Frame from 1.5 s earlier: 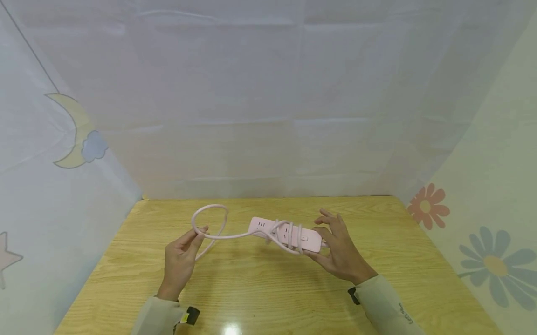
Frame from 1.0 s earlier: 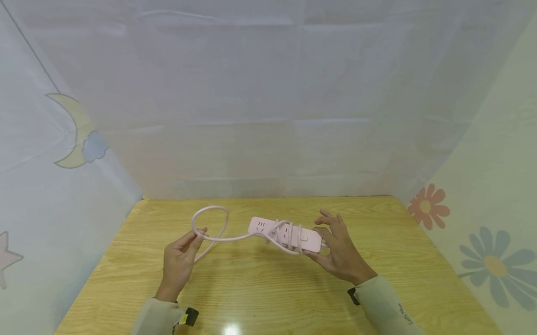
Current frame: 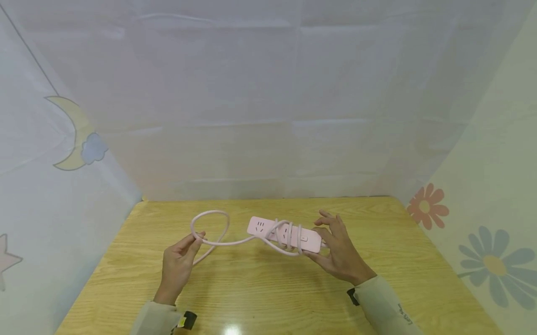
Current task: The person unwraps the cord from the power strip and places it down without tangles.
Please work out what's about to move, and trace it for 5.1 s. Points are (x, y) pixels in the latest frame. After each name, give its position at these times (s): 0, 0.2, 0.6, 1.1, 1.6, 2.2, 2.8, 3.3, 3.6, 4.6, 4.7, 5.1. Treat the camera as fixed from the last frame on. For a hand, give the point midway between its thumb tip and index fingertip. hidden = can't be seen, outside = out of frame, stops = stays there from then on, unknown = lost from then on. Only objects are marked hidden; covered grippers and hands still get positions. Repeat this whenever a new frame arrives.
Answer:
left hand: (208, 238) (207, 238) (207, 239) (207, 241) (208, 242) (209, 246) (208, 244) (222, 244) (235, 247) (256, 254) (258, 255) (270, 267)

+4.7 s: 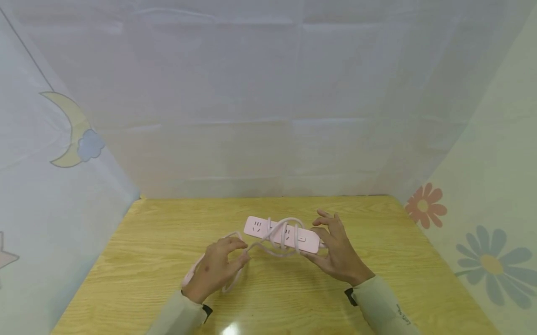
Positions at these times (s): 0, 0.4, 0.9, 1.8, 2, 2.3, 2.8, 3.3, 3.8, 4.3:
left hand: (254, 254) (267, 267) (278, 270) (275, 265) (272, 264) (263, 262) (259, 261) (251, 253) (246, 245) (245, 239)

